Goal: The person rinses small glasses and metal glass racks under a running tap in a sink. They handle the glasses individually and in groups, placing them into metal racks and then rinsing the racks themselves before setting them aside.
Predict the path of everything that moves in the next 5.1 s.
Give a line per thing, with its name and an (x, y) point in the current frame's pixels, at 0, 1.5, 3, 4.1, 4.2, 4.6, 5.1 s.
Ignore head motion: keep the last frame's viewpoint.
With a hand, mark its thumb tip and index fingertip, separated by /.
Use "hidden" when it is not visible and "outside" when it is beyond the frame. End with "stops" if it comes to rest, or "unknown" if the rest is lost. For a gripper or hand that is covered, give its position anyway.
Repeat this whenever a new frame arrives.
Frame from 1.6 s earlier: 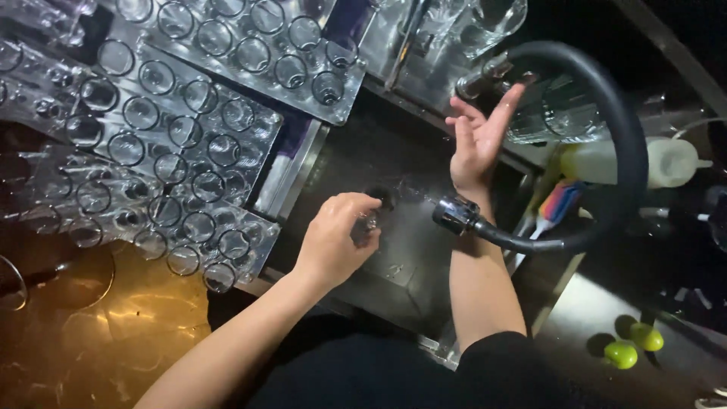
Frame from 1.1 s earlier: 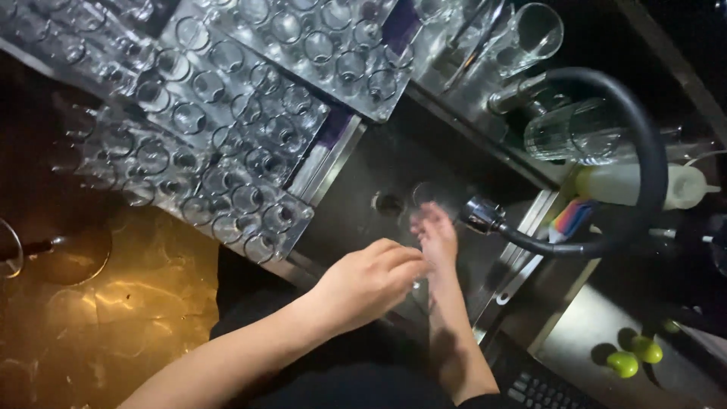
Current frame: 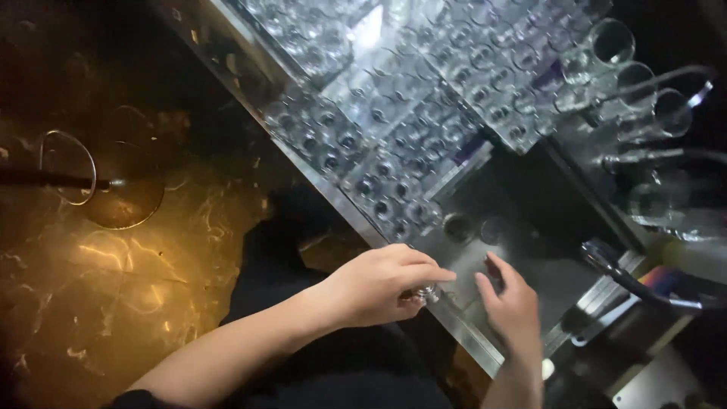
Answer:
six-hole metal glass rack: hidden hidden outside (521, 38) (523, 39) (544, 21) (554, 9)
left hand: (421, 299)/(446, 277) (16, 1)/(47, 4) (322, 47)/(339, 41) outside outside outside outside
right hand: (479, 276)/(488, 255) outside (505, 88)/(508, 72) (526, 74)/(516, 70) (532, 74)/(525, 69) (571, 35)/(568, 34) (583, 32)/(577, 41)

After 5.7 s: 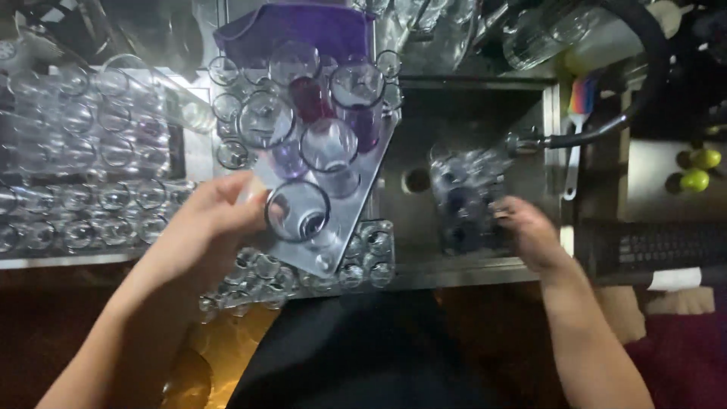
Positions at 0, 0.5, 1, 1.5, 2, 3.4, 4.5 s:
six-hole metal glass rack: (320, 176) (388, 216) (407, 220) (422, 219) (438, 215) (481, 198) (452, 222)
six-hole metal glass rack: (471, 202) (415, 186) (394, 178) (412, 169) (449, 175) (464, 156) (464, 156)
left hand: (277, 203)/(270, 215) (375, 259)/(357, 277) (401, 263)/(380, 284) (406, 262)/(390, 278) (415, 261)/(397, 275) (455, 238)/(447, 246) (445, 267)/(442, 243)
right hand: (507, 216)/(498, 203) (423, 189)/(422, 196) (404, 198)/(393, 186) (419, 187)/(417, 181) (470, 186)/(470, 184) (477, 189)/(467, 178) (447, 217)/(430, 202)

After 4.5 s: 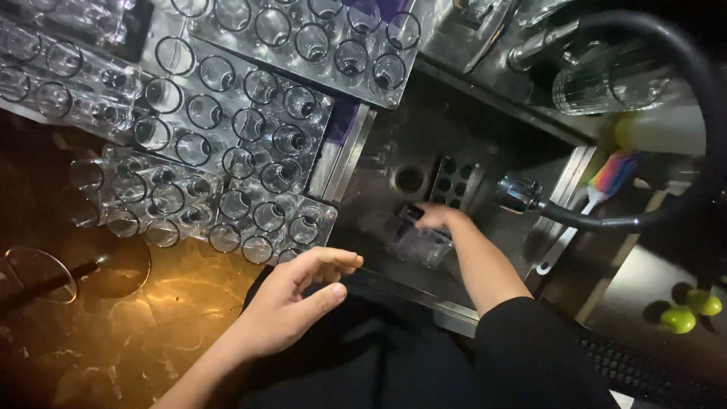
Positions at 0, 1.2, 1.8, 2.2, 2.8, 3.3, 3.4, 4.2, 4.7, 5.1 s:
six-hole metal glass rack: (418, 236) (397, 196) (418, 201) (417, 194) (395, 188) (402, 153) (401, 149) (408, 202) (417, 217) (401, 215)
six-hole metal glass rack: (454, 184) (454, 184) (454, 184) (453, 173) (445, 194) (443, 232) (441, 232) (446, 193) (451, 204) (448, 193)
left hand: (344, 289)/(359, 261) (378, 294)/(390, 274) (406, 193)/(414, 190) (391, 191)/(400, 186) (378, 188)/(386, 186) (383, 165)/(386, 156) (382, 165)/(385, 157) (398, 196)/(399, 190) (403, 213)/(411, 179) (401, 207)/(408, 173)
right hand: (418, 229)/(410, 205) (410, 214)/(410, 181) (439, 200)/(449, 173) (437, 189)/(456, 180) (417, 230)/(444, 202) (416, 274)/(448, 234) (414, 275)/(448, 235) (414, 220)/(426, 220) (430, 237)/(437, 234) (423, 237)/(431, 239)

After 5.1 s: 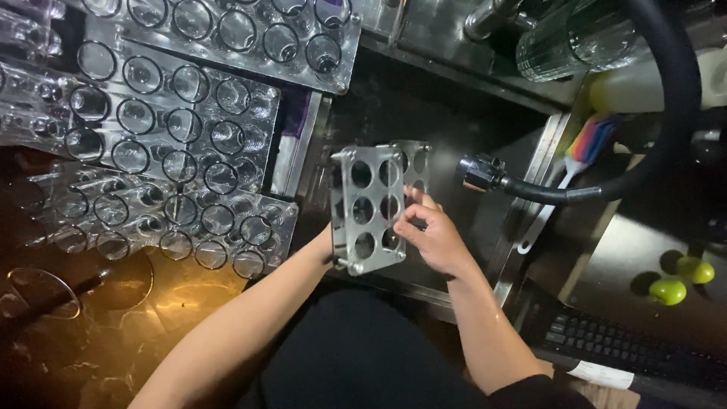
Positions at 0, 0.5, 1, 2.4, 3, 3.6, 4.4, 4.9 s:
six-hole metal glass rack: (369, 208) (383, 212) (381, 188) (378, 131) (386, 142) (411, 159) (427, 148) (435, 138)
six-hole metal glass rack: (413, 182) (405, 203) (447, 190) (405, 197) (408, 201) (405, 223) (414, 211) (421, 200)
left hand: (368, 200)/(373, 164) (355, 207)/(362, 170) (350, 203)/(365, 188) (367, 170)/(323, 157) (362, 167)/(332, 155) (377, 167)/(357, 152) (389, 151)/(374, 138) (402, 143)/(384, 135)
right hand: (392, 229)/(401, 230) (409, 223)/(407, 236) (476, 209)/(470, 219) (402, 223)/(398, 230) (396, 229)/(396, 232) (501, 104)/(514, 65) (499, 50)/(532, 36) (564, 138)/(535, 118)

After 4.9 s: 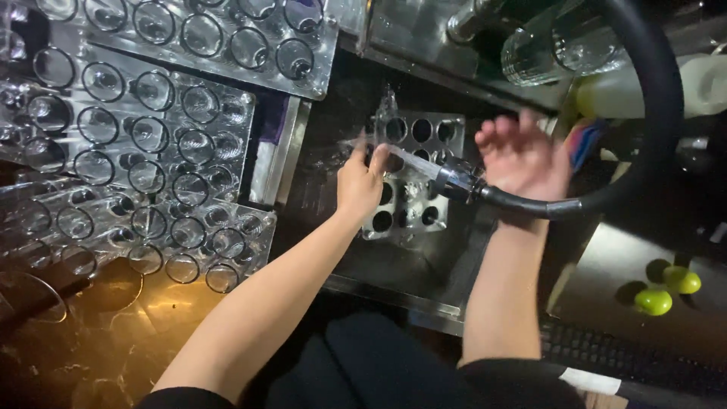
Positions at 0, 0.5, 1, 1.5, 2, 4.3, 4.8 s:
six-hole metal glass rack: (420, 142) (404, 129) (396, 139) (389, 132) (390, 153) hidden hidden
six-hole metal glass rack: (406, 206) (395, 188) (389, 198) (381, 187) (377, 206) hidden hidden
black flexible faucet hose: (663, 97) (642, 100) (614, 113) (580, 108) (564, 106) (610, 60) (605, 43)
left hand: (386, 147)/(369, 138) (383, 134)/(354, 115) (386, 144)/(359, 128) (375, 136)/(347, 119) (376, 169)/(351, 132) unknown
right hand: (548, 144)/(520, 122) (541, 212)/(479, 195) (523, 223)/(461, 208) (500, 234)/(441, 224) (473, 132)/(510, 79) (579, 199)/(564, 185) (576, 200)/(557, 184)

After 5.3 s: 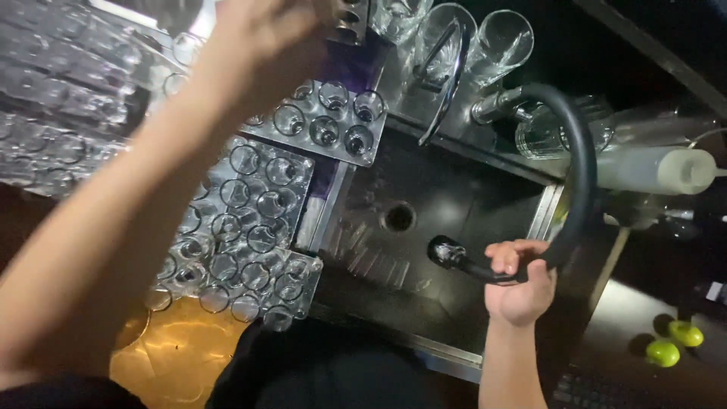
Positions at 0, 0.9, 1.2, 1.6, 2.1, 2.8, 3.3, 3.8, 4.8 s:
black flexible faucet hose: (582, 159) (561, 182) stops
metal rack with six clear shot glasses: (176, 270) (176, 270) (176, 270) (176, 270) (176, 270) (126, 277) (148, 324) (295, 263) (319, 247)
metal rack with six clear shot glasses: (264, 286) (264, 286) (264, 286) (264, 286) (281, 275) (311, 300) (379, 299) (442, 316) (443, 317)
left hand: (321, 50)/(345, 44) (389, 376)/(383, 371) (319, 384)/(323, 377) (281, 408)/(291, 401) (174, 319)/(181, 309) (147, 299)/(127, 305) (134, 325)/(119, 324) (266, 246)/(256, 243) (291, 234)/(281, 229)
right hand: (540, 261)/(519, 248) (409, 346)/(420, 342) (327, 350)/(333, 351) (342, 342)/(341, 340) (341, 283)/(337, 277) (353, 299)/(357, 307) (415, 333)/(415, 308) (454, 352)/(456, 344) (456, 353)/(462, 348)

